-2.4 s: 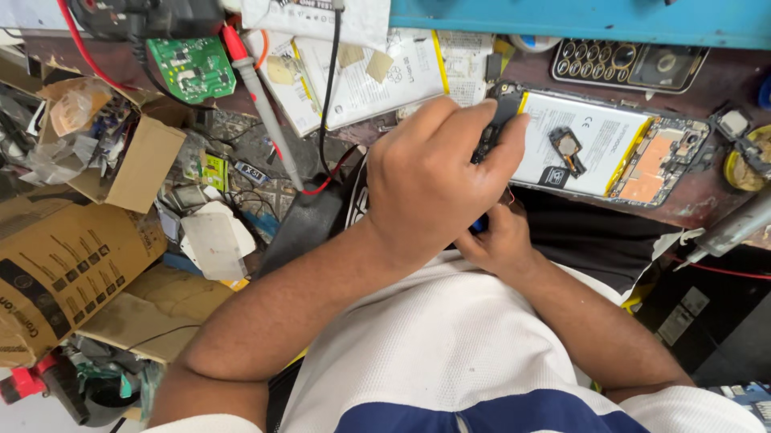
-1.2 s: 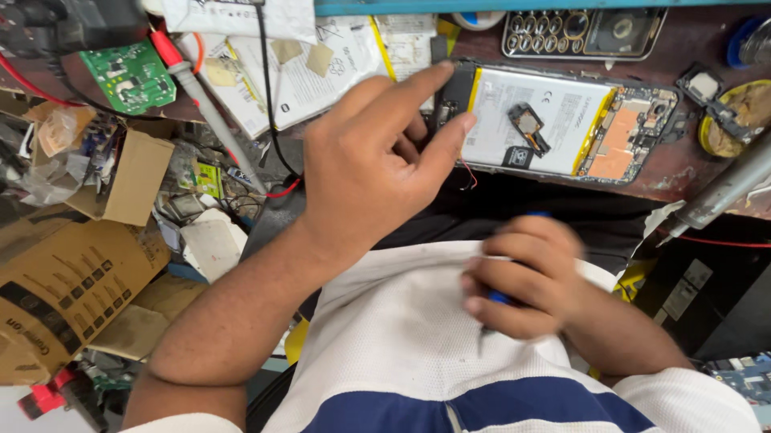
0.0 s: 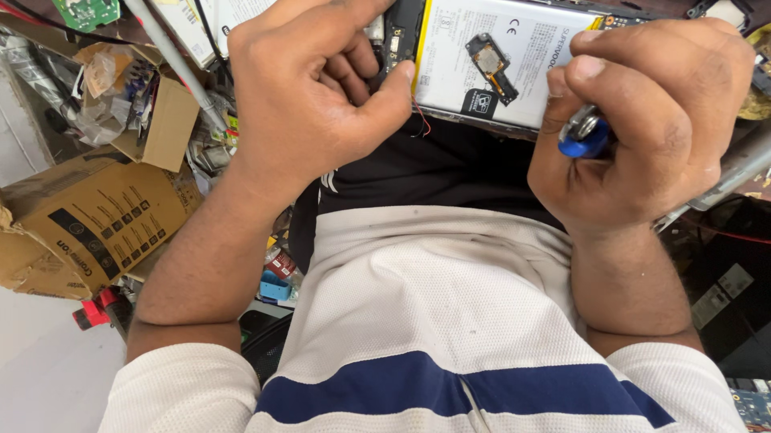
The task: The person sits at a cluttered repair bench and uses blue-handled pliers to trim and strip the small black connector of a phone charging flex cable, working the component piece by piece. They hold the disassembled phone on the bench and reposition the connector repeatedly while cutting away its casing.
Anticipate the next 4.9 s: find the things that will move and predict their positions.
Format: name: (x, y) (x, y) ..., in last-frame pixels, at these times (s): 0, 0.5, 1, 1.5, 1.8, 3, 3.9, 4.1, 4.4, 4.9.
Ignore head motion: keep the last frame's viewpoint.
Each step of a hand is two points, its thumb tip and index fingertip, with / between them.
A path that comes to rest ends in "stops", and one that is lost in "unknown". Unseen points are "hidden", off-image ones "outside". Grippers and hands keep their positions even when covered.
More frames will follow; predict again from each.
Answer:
blue-handled cutting pliers: (584, 132) (587, 128) (576, 162) (457, 47) (444, 15) outside outside outside outside outside
small black phone connector module: (402, 36) (382, 47) (389, 67) (376, 21) outside outside outside outside outside outside
left hand: (398, 60)/(394, 0) (397, 66)/(356, 63) (411, 93)/(376, 26) (357, 84)/(322, 56) (340, 45)/(298, 30) (332, 7)/(307, 37) outside outside outside outside
right hand: (571, 70)/(582, 73) (558, 65)/(598, 57) (540, 86)/(552, 71) (451, 52)/(425, 28) (424, 11)/outside outside outside outside outside outside

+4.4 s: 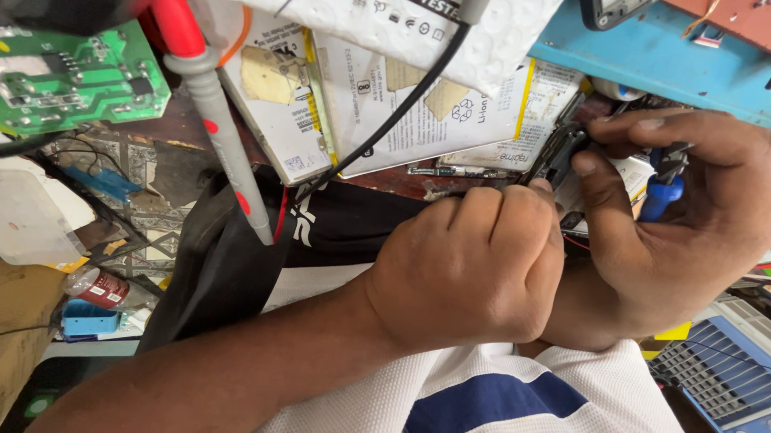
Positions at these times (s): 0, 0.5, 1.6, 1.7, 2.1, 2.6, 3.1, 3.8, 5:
blue-handled cutting pliers: (665, 180) (683, 183) (619, 224) (624, 245) (654, 354) (556, 390) (548, 401) (527, 368) (436, 336)
small black phone connector module: (563, 159) (569, 156) (551, 216) (557, 235) (559, 347) (545, 393) (528, 380) (532, 379) (431, 364)
left hand: (532, 190)/(518, 213) (537, 182)/(536, 170) (538, 240)/(551, 213) (532, 261)/(547, 242) (567, 376)/(561, 354) (549, 412)/(540, 389) (537, 396)/(522, 373) (535, 387)/(534, 380) (427, 368)/(428, 363)
right hand: (590, 166)/(646, 158) (609, 170)/(665, 152) (580, 213)/(635, 208) (573, 225)/(642, 230) (579, 337)/(670, 325) (529, 392)/(548, 342) (519, 397)/(558, 361) (512, 371)/(529, 328) (416, 343)/(425, 329)

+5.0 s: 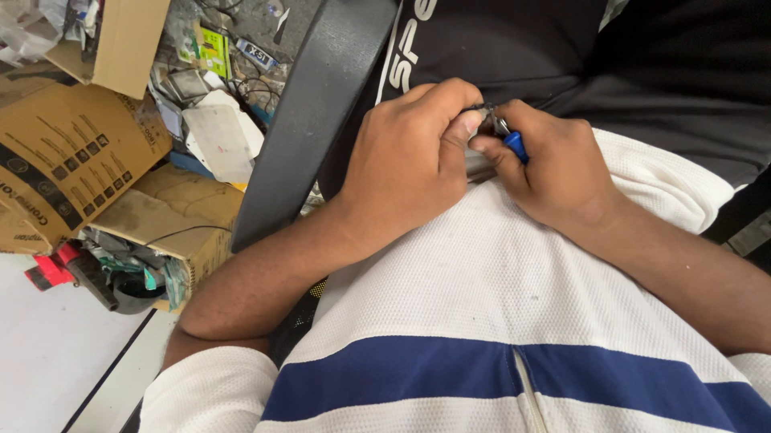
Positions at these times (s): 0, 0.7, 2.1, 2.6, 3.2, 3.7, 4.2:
blue-handled cutting pliers: (510, 137) (525, 151) (552, 149) (557, 113) (630, 154) (623, 185) (538, 177)
small black phone connector module: (478, 111) (490, 116) (512, 134) (513, 155) (516, 147) (500, 165) (486, 159)
left hand: (471, 114)/(474, 109) (482, 120)/(487, 107) (487, 142)/(508, 119) (489, 137)/(512, 115) (502, 162)/(508, 127) (505, 179)/(508, 141) (496, 167)/(496, 137)
right hand: (478, 143)/(495, 128) (489, 156)/(498, 119) (543, 104)/(546, 100) (528, 125)/(539, 77) (545, 173)/(581, 138) (532, 187)/(573, 154) (487, 179)/(517, 131)

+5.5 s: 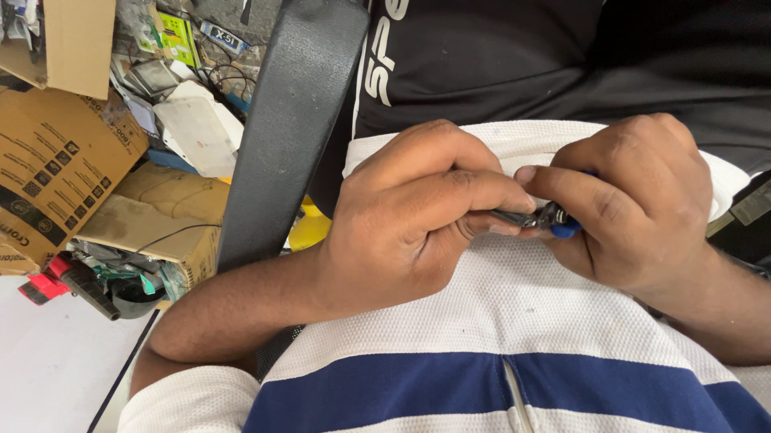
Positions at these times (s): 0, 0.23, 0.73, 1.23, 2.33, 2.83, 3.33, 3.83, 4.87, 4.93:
blue-handled cutting pliers: (559, 221) (555, 219) (545, 223) (566, 221) (584, 280) (566, 277) (548, 251) (569, 245) (540, 190) (552, 194)
small black phone connector module: (512, 218) (510, 216) (512, 227) (510, 227) (535, 304) (513, 305) (510, 267) (527, 211) (505, 149) (507, 154)
left hand: (523, 219)/(524, 198) (525, 224)/(525, 200) (490, 207)/(500, 208) (485, 214)/(525, 214) (541, 308)/(538, 283) (510, 302)/(513, 281) (501, 242)/(514, 247) (516, 278)/(523, 166) (478, 174)/(509, 147) (479, 178)/(509, 156)
right hand: (504, 199)/(538, 175) (501, 198)/(535, 170) (506, 185)/(513, 174) (517, 184)/(542, 174) (579, 349)/(552, 294) (580, 358)/(516, 314) (518, 248)/(515, 209) (528, 181)/(565, 162) (507, 224)/(515, 162) (510, 243)/(514, 180)

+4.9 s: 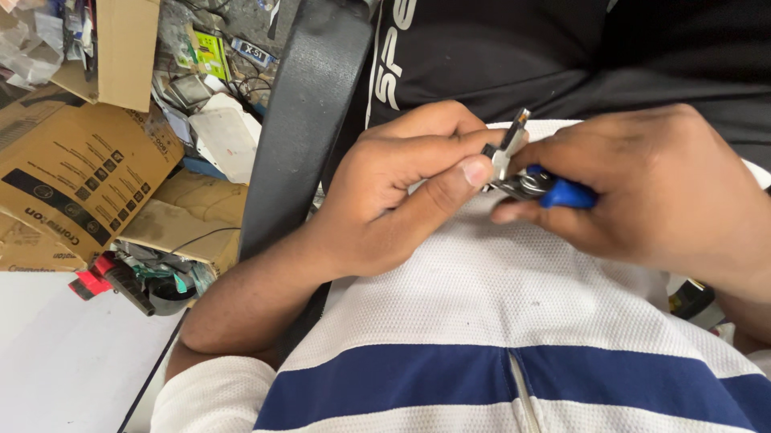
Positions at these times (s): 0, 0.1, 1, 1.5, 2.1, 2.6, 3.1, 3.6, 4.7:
blue-handled cutting pliers: (548, 188) (560, 191) (611, 153) (594, 125) (550, 124) (549, 120) (596, 154) (585, 144) (656, 73)
small black phone connector module: (506, 149) (508, 153) (515, 160) (498, 104) (508, 108) (509, 113) (505, 114) (507, 103) (505, 107)
thin silver metal cover strip: hidden hidden (571, 133) (551, 108) (550, 104) (559, 107) (591, 99) hidden (472, 58)
left hand: (481, 172)/(511, 147) (481, 175)/(511, 155) (486, 175)/(520, 163) (482, 139)/(511, 79) (488, 149)/(514, 88) (489, 149)/(516, 93) (476, 128)/(515, 86) (470, 118)/(508, 89) (478, 142)/(511, 103)
right hand: (517, 220)/(523, 162) (519, 239)/(523, 179) (649, 168)/(568, 189) (532, 135)/(551, 69) (507, 134)/(523, 69) (521, 126)/(527, 74) (609, 160)/(549, 193) (628, 91)/(524, 97) (690, 87)/(638, 24)

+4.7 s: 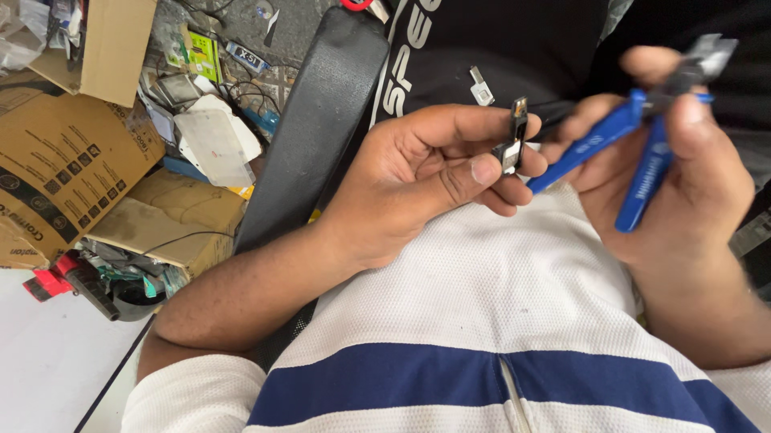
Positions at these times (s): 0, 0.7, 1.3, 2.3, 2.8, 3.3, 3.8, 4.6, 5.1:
blue-handled cutting pliers: (644, 120) (598, 168) (582, 241) (672, 145) (621, 164) (763, 240) outside (756, 189) (740, 198)
small black phone connector module: (513, 138) (508, 139) (511, 157) (497, 21) (567, 47) (700, 97) (689, 117) (729, 29) (757, 13)
left hand: (487, 168)/(518, 134) (485, 165)/(516, 136) (485, 190)/(507, 152) (424, 3)/outside (536, 123)/(588, 94) (648, 126)/(698, 63) (650, 153)/(723, 91) (680, 71)/(729, 15) (701, 55)/outside
right hand: (674, 136)/(630, 77) (551, 178)/(577, 113) (514, 189)/(560, 187) (624, 163)/(689, 110) (590, 145)/(658, 112) (674, 126)/outside (667, 134)/outside (634, 163)/outside (637, 159)/(761, 129)

